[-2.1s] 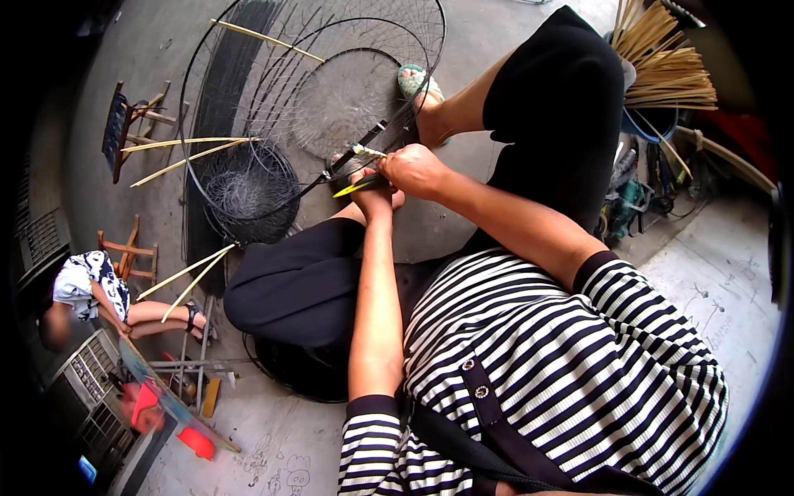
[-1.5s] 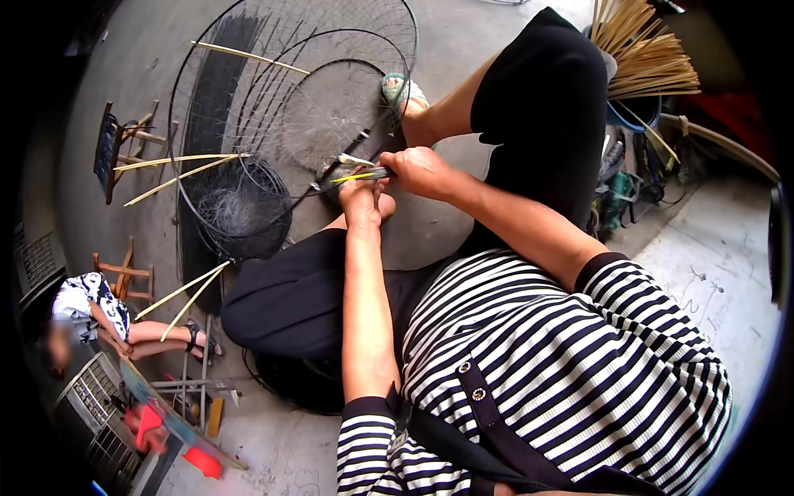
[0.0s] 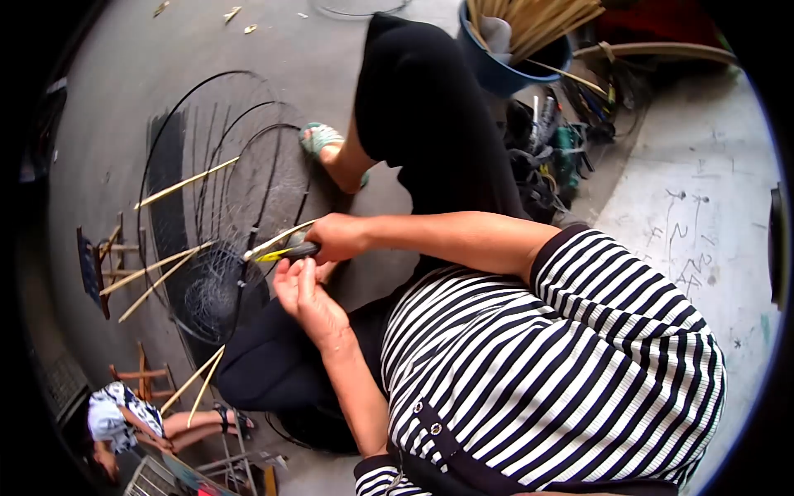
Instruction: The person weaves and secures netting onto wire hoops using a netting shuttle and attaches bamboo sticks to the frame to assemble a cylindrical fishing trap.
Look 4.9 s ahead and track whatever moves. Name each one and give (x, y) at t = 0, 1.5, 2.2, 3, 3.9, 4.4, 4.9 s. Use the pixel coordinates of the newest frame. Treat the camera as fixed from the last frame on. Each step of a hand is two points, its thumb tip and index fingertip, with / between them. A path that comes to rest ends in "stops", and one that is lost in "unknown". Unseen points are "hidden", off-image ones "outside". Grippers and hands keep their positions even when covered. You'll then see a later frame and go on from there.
yellow netting shuttle: (288, 253) (344, 275) (324, 311) (312, 309) outside (383, 74) outside
cylindrical net trap with wire hoops and bamboo sticks: (233, 198) (217, 201) (222, 201) (205, 213) (175, 251) (174, 241) (170, 142)
small knife: hidden (506, 116) (433, 220) (490, 113) hidden hidden hidden
left hand: (302, 261)/(289, 257) (333, 246)/(334, 244) (310, 284)/(312, 287) (324, 283)/(329, 281) (247, 310)/(225, 300) (225, 303)/(215, 298) (160, 299)/(154, 291)
right hand: (318, 264)/(316, 254) (511, 136)/(499, 102) (459, 215)/(432, 191) (485, 137)/(488, 116) (524, 34)/(525, 104) (351, 112)/(350, 135) outside

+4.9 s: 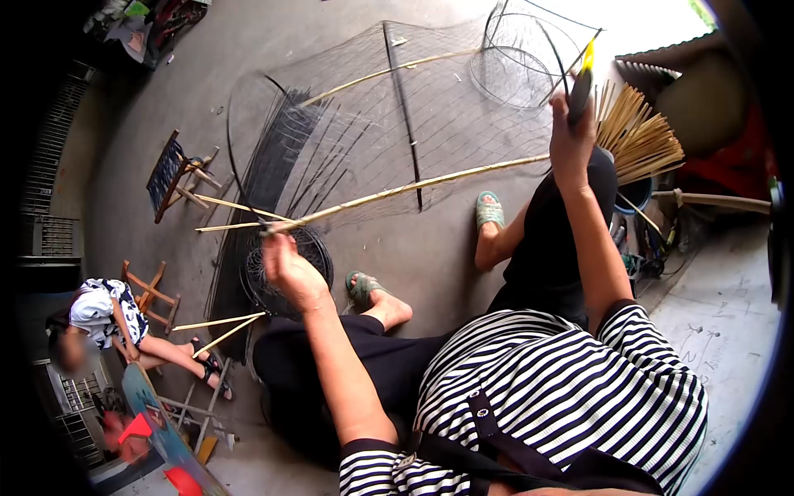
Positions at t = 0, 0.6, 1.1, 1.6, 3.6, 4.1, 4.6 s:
yellow netting shuttle: (581, 89) (491, 226) (705, 148) (709, 144) (680, 204) hidden hidden
cylindrical net trap with wire hoops and bamboo sticks: (399, 130) (400, 189) (398, 216) stops
left hand: (280, 235)/(275, 225) (388, 265)/(388, 258) (402, 358)/(410, 352) outside unknown
right hand: (557, 95)/(562, 83) (493, 228)/(478, 211) (671, 196)/(658, 219) (706, 141)/(700, 151) (696, 318)/(659, 249) unknown

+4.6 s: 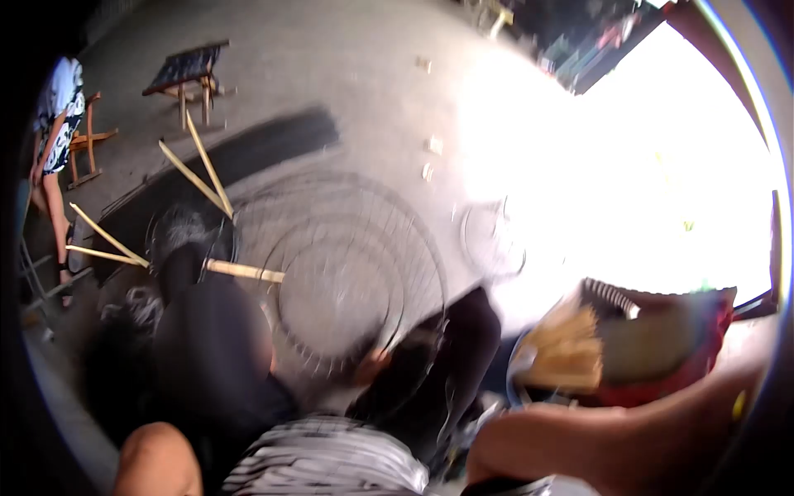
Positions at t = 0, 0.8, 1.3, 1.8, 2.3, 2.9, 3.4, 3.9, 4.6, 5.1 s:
yellow netting shuttle: hidden (504, 329) (427, 288) (373, 267) (467, 284) (291, 389) (292, 397) (393, 367) (395, 294) (396, 293)
cylindrical net trap with wire hoops and bamboo sticks: (335, 279) (335, 279) (335, 279) (335, 279) (336, 274) (332, 268) (325, 266) (325, 271) stops

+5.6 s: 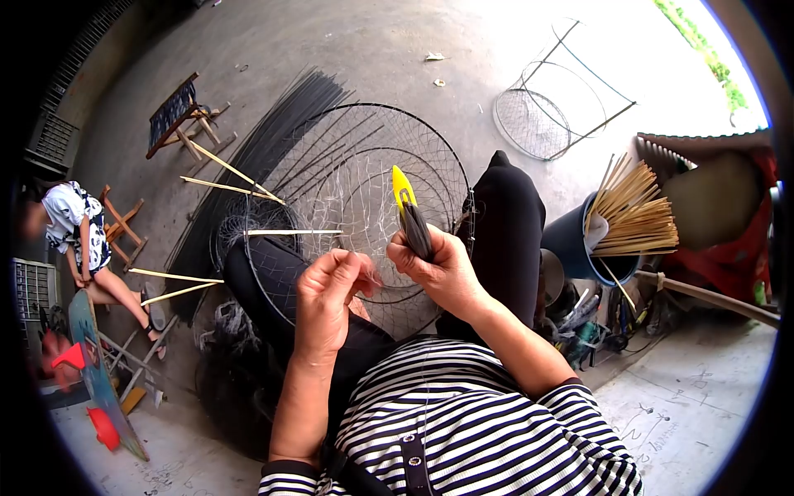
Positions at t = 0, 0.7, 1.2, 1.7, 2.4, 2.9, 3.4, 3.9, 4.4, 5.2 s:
yellow netting shuttle: (411, 216) (417, 284) (384, 250) (397, 250) (369, 239) (366, 249) (360, 253) (367, 253) (364, 264) (308, 312)
cylindrical net trap with wire hoops and bamboo sticks: (365, 221) (363, 219) (362, 218) (355, 218) (338, 223) (335, 221) (338, 222) (328, 224) (325, 227) (333, 230)
left hand: (352, 260)/(365, 267) (351, 256)/(366, 272) (370, 263)/(379, 255) (314, 231)/(338, 220) (307, 248)/(328, 229) (303, 254)/(342, 223) (314, 259)/(339, 241) (309, 269)/(332, 276) (316, 285)/(335, 294) (271, 207)/(309, 191)
right hand: (391, 250)/(398, 253) (443, 309)/(434, 273) (405, 284)/(399, 237) (433, 274)/(405, 238) (398, 259)/(369, 221) (418, 263)/(372, 236) (380, 272)/(358, 232) (413, 261)/(371, 239) (411, 262)/(364, 246) (319, 273)/(295, 263)

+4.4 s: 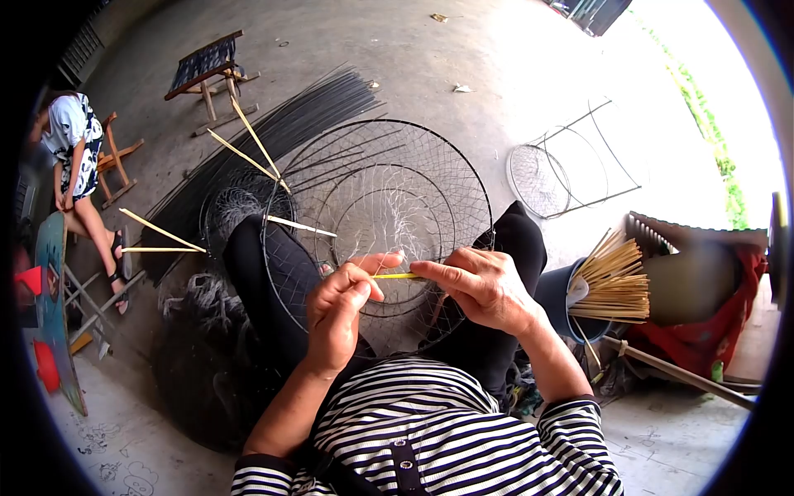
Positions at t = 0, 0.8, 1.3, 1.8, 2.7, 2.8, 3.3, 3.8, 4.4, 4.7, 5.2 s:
yellow netting shuttle: (407, 277) (331, 310) (355, 218) (330, 230) (265, 210) (286, 234) (323, 241) (404, 223) (480, 279) (542, 318) (580, 321)
cylindrical net trap with wire hoops and bamboo sticks: (385, 232) (375, 236) (390, 235) (386, 240) (389, 244) (393, 253) (395, 250) (389, 238) (416, 246) (400, 263) (404, 268)
left hand: (362, 286)/(379, 299) (328, 195)/(362, 191) (400, 267)/(389, 235) (301, 220)/(306, 224) (273, 211)/(276, 214) (286, 234)/(287, 232) (321, 236)/(320, 234) (382, 352)/(399, 342) (297, 229)/(262, 202) (285, 255)/(287, 226) (500, 306)/(535, 261)
right hand: (446, 284)/(418, 260) (350, 274)/(332, 258) (383, 231)/(384, 225) (356, 232)/(356, 232) (337, 220)/(334, 226) (343, 250)/(343, 252) (331, 249)/(334, 243) (444, 219)/(429, 214) (538, 257)/(527, 256) (551, 257)/(532, 268) (595, 288)/(578, 248)

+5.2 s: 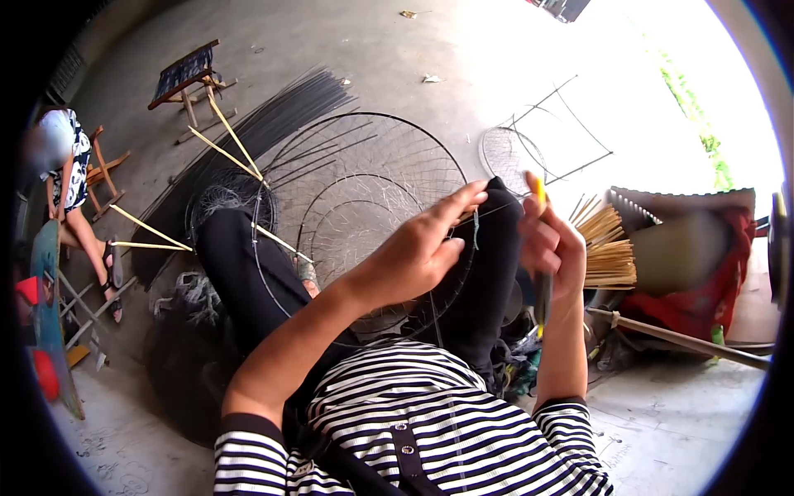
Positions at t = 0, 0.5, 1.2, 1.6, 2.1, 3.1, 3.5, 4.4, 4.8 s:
yellow netting shuttle: (541, 258) (625, 229) (663, 265) (384, 254) (380, 344) (471, 249) (427, 244) (407, 238) (417, 201)
cylindrical net trap with wire hoops and bamboo sticks: (363, 233) (363, 233) (370, 228) (391, 233) (368, 229) (381, 218) (387, 219) (385, 217) (376, 218)
left hand: (452, 246)/(480, 197) (389, 195)/(408, 170) (361, 238)/(379, 222) (311, 234)/(316, 239) (259, 192)/(288, 170) (337, 201)/(373, 204) (356, 207)/(394, 212) (372, 209)/(416, 215) (365, 249)/(371, 228)
right hand: (550, 221)/(526, 185) (614, 227)/(605, 218) (643, 267)/(634, 258) (411, 260)/(389, 221) (414, 301)/(407, 285) (455, 263)/(463, 229) (454, 269)/(456, 235) (427, 263)/(435, 231) (428, 235)/(419, 196)

